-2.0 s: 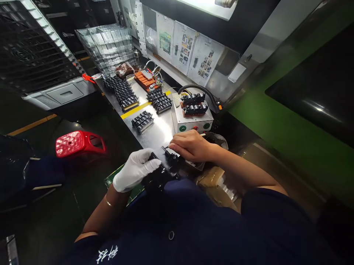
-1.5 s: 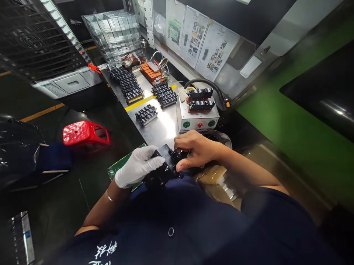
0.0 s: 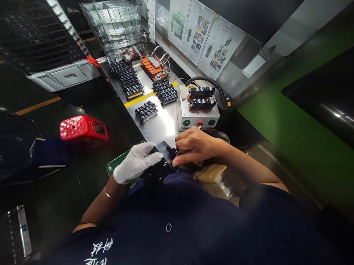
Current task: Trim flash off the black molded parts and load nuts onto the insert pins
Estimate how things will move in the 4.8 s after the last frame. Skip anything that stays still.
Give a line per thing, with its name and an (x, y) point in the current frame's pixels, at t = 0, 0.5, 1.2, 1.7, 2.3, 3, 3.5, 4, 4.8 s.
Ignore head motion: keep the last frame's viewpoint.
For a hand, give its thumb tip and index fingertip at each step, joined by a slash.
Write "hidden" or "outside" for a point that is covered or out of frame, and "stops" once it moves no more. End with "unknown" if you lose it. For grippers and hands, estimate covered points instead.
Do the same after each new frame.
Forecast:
black molded plastic part: (159, 163) (156, 163) (153, 162) (154, 156) (154, 160) (155, 161) stops
thin trimming knife: hidden hidden hidden (167, 132) (168, 136) (170, 139) (171, 140) (171, 141) (174, 154)
left hand: (164, 155)/(162, 157) (157, 152)/(158, 152) (154, 151)/(156, 152) (150, 131)/(156, 134) (150, 138)/(156, 141) (153, 140)/(159, 142) (156, 141)/(162, 142) (154, 141)/(160, 142) (158, 150)/(161, 151)
right hand: (174, 167)/(191, 152) (167, 163)/(178, 150) (163, 158)/(179, 150) (168, 131)/(172, 137) (167, 137)/(171, 141) (168, 140)/(172, 143) (170, 140)/(173, 142) (170, 141)/(173, 145) (174, 155)/(189, 160)

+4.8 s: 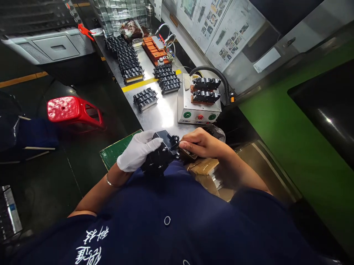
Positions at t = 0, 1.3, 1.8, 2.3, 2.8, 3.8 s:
black molded plastic part: (159, 153) (135, 124) (138, 130) (145, 125) (164, 110) (162, 110)
thin trimming knife: (179, 145) hidden (157, 132) hidden hidden hidden
left hand: (163, 139)/(165, 140) (146, 125)/(143, 119) (152, 133)/(149, 126) (129, 101)/(138, 103) (162, 98)/(167, 94) (161, 100)/(163, 97)
right hand: (180, 146)/(193, 152) (167, 121)/(156, 126) (157, 132)/(154, 141) (173, 126)/(167, 123) (167, 140)/(166, 132) (162, 139)/(161, 133)

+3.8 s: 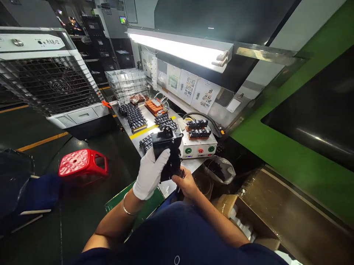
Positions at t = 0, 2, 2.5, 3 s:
black molded plastic part: (168, 153) (143, 160) (147, 150) hidden
left hand: (168, 149)/(168, 145) (132, 154)/(148, 151) (151, 148)/(148, 149) unknown
right hand: (171, 177)/(169, 172) (155, 179)/(156, 186) (171, 158)/(172, 164) (171, 159)/(172, 163)

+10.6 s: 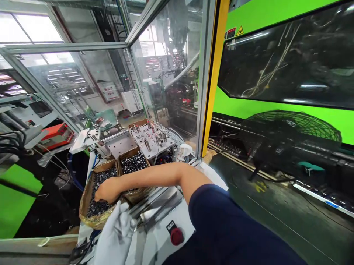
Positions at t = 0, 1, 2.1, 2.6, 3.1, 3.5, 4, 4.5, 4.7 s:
handful of small metal nuts: hidden (133, 198) (135, 200) (133, 201) (132, 201) (132, 202) (127, 203) (127, 195) (129, 195)
left hand: (122, 212)/(121, 204) (125, 193)/(132, 182) (130, 195)/(135, 184) (130, 195)/(134, 186) (129, 195)/(132, 187) (130, 194)/(131, 187) (122, 196)/(127, 185) (114, 191)/(123, 179) (118, 191)/(125, 182)
right hand: (107, 199)/(106, 203) (131, 161)/(131, 166) (158, 130)/(159, 130) (160, 132)/(160, 132) (165, 133)/(164, 136) (149, 124)/(149, 124) (150, 127)/(148, 127) (131, 201)/(127, 196) (134, 196)/(136, 197)

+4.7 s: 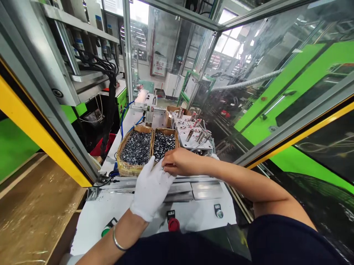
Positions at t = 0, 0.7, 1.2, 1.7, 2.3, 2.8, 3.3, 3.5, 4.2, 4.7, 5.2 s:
left hand: (156, 158)/(166, 154) (162, 165)/(162, 152) (154, 150)/(151, 137) (149, 153)/(144, 140) (151, 152)/(147, 141) (148, 151)/(143, 141) (156, 152)/(157, 144) (156, 150)/(157, 142) (166, 143)/(168, 137) (170, 145)/(169, 138) (165, 143)/(169, 140)
right hand: (165, 170)/(165, 172) (166, 155)/(167, 158) (186, 110)/(185, 112) (189, 111)/(187, 112) (195, 114)/(193, 114) (177, 125)/(176, 124) (160, 163)/(158, 156) (163, 156)/(161, 155) (175, 125)/(171, 126) (186, 120)/(182, 120) (187, 121)/(181, 121)

